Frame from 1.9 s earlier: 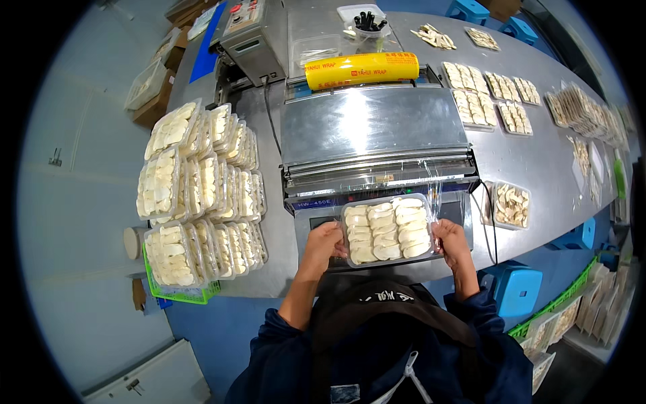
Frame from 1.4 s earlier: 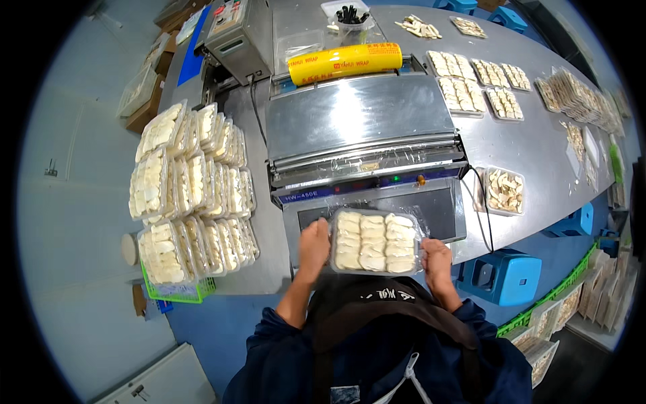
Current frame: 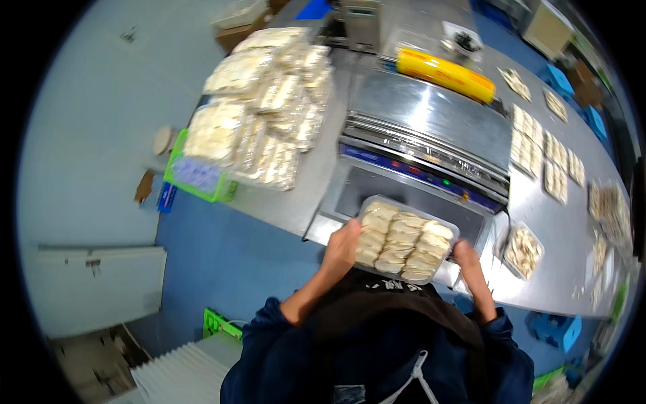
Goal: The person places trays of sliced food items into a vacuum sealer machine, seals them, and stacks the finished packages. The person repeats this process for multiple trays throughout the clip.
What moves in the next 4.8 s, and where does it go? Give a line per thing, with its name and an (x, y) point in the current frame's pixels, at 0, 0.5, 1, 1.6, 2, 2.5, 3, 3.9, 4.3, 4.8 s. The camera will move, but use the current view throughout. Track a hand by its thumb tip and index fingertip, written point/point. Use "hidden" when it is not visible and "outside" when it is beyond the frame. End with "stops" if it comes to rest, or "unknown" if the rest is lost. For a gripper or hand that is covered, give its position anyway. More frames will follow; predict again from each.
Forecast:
clear tray of pale slices: (404, 241) (377, 211) (266, 60) (278, 28) stops
clear tray of pale slices: (555, 182) (555, 182) (555, 182) (555, 182) (555, 182) (546, 187) (550, 199) (466, 136) (441, 123) (444, 121)
left hand: (362, 224)/(379, 233) (308, 225)/(346, 206) (267, 98)/(275, 92) (342, 70)/(346, 82) (417, 211)/(414, 212) (402, 214)/(399, 217) (403, 214)/(399, 217) (429, 114)/(432, 115) (409, 108)/(412, 108) (385, 144)/(376, 143)
right hand: (459, 246)/(447, 242) (426, 211)/(414, 218) (421, 168)/(408, 179) (492, 247)/(477, 252) (549, 226)/(546, 229) (564, 193)/(561, 199) (562, 212)/(559, 216) (500, 153)/(494, 161) (475, 136)/(474, 143) (475, 180)/(479, 189)

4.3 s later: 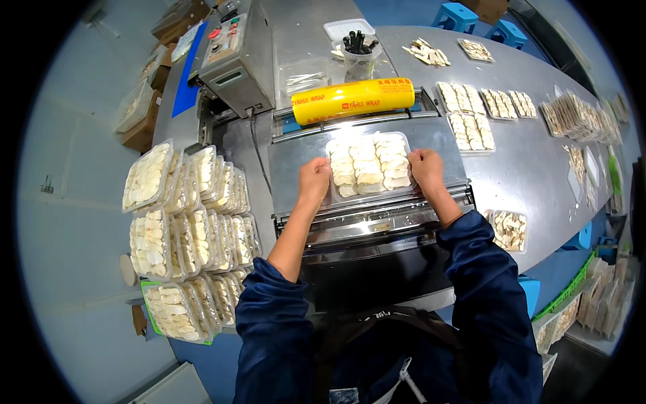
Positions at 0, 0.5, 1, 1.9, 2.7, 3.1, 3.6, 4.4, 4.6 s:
clear tray of pale slices: (369, 164) (372, 166) (372, 166) (371, 170) (383, 234) (382, 268) (386, 276) (393, 290) (414, 312)
left hand: (329, 166)/(331, 162) (324, 226)/(314, 229) (332, 225)/(319, 226) (326, 155)/(326, 145) (325, 231)/(335, 229) (330, 269)/(332, 265) (326, 267)/(331, 283) (337, 283)/(340, 296) (359, 311)/(369, 311)
right hand: (411, 153)/(413, 158) (432, 206)/(439, 210) (432, 210)/(434, 201) (409, 145)/(406, 138) (438, 223)/(429, 231) (432, 261)/(429, 257) (437, 261)/(436, 270) (439, 278)/(436, 284) (459, 288)/(455, 292)

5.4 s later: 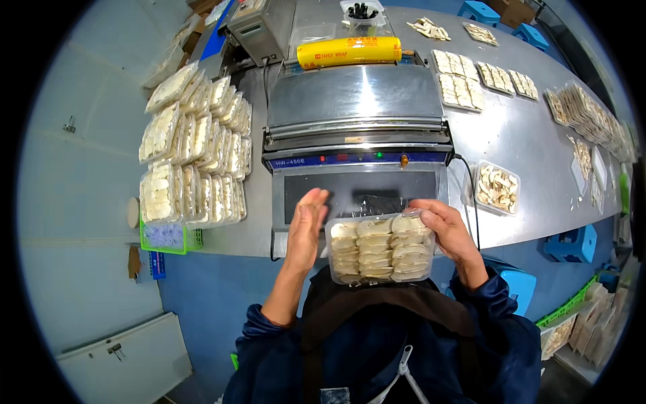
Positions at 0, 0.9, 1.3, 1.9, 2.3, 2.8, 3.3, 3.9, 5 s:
clear tray of pale slices: (381, 248) (338, 208) (291, 183) (148, 131) stops
clear tray of pale slices: (461, 92) (461, 92) (461, 92) (461, 92) (461, 92) (461, 92) (457, 99) (465, 118) (350, 93)
left hand: (310, 209)/(324, 200) (274, 188)/(303, 188) (292, 225)/(297, 211) (169, 152)/(177, 149) (364, 199)/(363, 205) (352, 199)/(348, 204) (350, 202)/(348, 206) (384, 138)/(383, 135) (302, 108)/(300, 104)
right hand: (425, 215)/(411, 207) (383, 197)/(368, 212) (361, 165)/(359, 185) (420, 193)/(404, 212) (485, 211)/(479, 219) (481, 107)/(480, 112) (476, 109)/(475, 115) (498, 129)/(496, 138) (404, 89)/(404, 90)

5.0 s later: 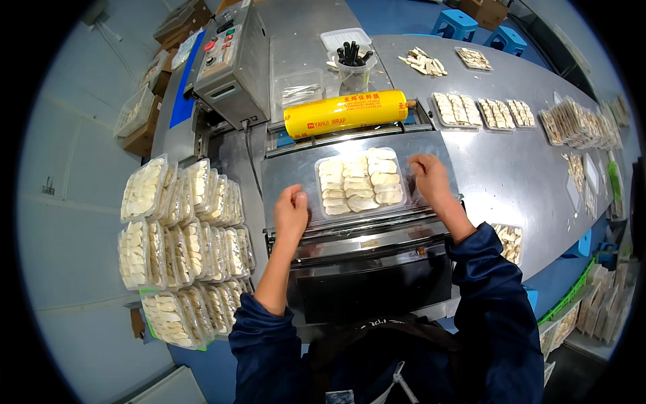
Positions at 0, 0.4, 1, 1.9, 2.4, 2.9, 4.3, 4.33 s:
left hand: (303, 197)/(300, 189) (313, 242)/(316, 224) (321, 238)/(319, 237) (321, 233)/(321, 234) (320, 238)/(312, 234) (273, 285)/(273, 289) (316, 195)/(317, 199) (316, 195)/(319, 200)
right hand: (417, 165)/(417, 164) (438, 219)/(437, 206) (427, 222)/(427, 218) (413, 223)/(415, 222) (422, 223)/(426, 216) (480, 249)/(480, 248) (404, 186)/(407, 194) (405, 184)/(406, 193)

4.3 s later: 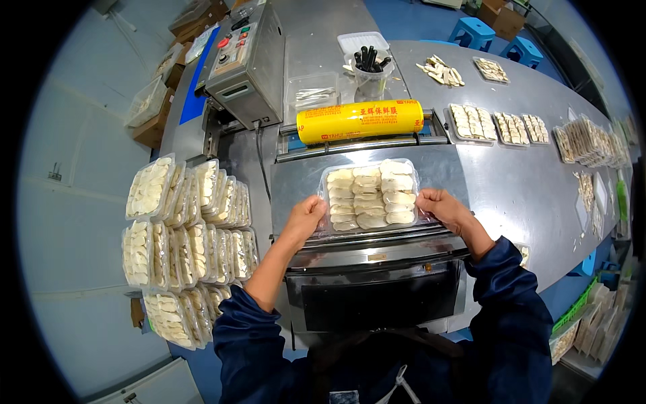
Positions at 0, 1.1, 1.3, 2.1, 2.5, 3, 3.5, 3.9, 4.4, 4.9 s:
clear tray of pale slices: (369, 195) (380, 305) (383, 309) (420, 364) (414, 367) (394, 354) (386, 326) (390, 335) (389, 338) (390, 345)
left hand: (325, 203)/(328, 208) (326, 290)/(328, 295) (328, 294)/(332, 305) (399, 350)/(403, 333) (362, 352)/(380, 342) (382, 305)/(382, 309) (343, 301)/(352, 291) (350, 308)/(359, 300) (354, 312)/(362, 303) (348, 307)/(361, 300)
right hand: (416, 198)/(416, 206) (429, 287)/(425, 295) (431, 291)/(427, 299) (467, 316)/(454, 303) (456, 331)/(430, 333) (420, 311)/(397, 310) (435, 346)/(424, 342) (425, 353)/(416, 350) (424, 348)/(408, 343) (420, 317)/(413, 305)

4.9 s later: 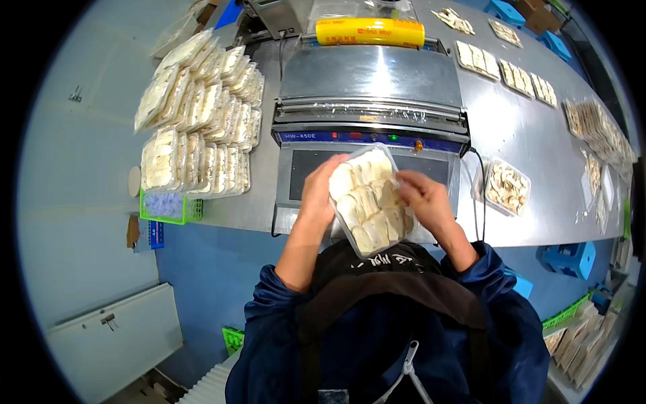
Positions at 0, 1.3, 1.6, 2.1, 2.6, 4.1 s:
clear tray of pale slices: (370, 201) (149, 150) stops
clear tray of pale slices: (544, 90) (544, 90) (544, 90) (544, 90) (543, 90) (477, 116)
left hand: (333, 156)/(348, 156) (164, 177)/(173, 183) (240, 164)/(247, 169) (396, 173)/(392, 174) (381, 183)/(376, 185) (423, 134)/(426, 136)
right hand: (406, 184)/(400, 173) (383, 181)/(372, 189) (456, 213)/(448, 218) (550, 186)/(548, 188) (542, 107)/(539, 112) (490, 150)/(486, 153)

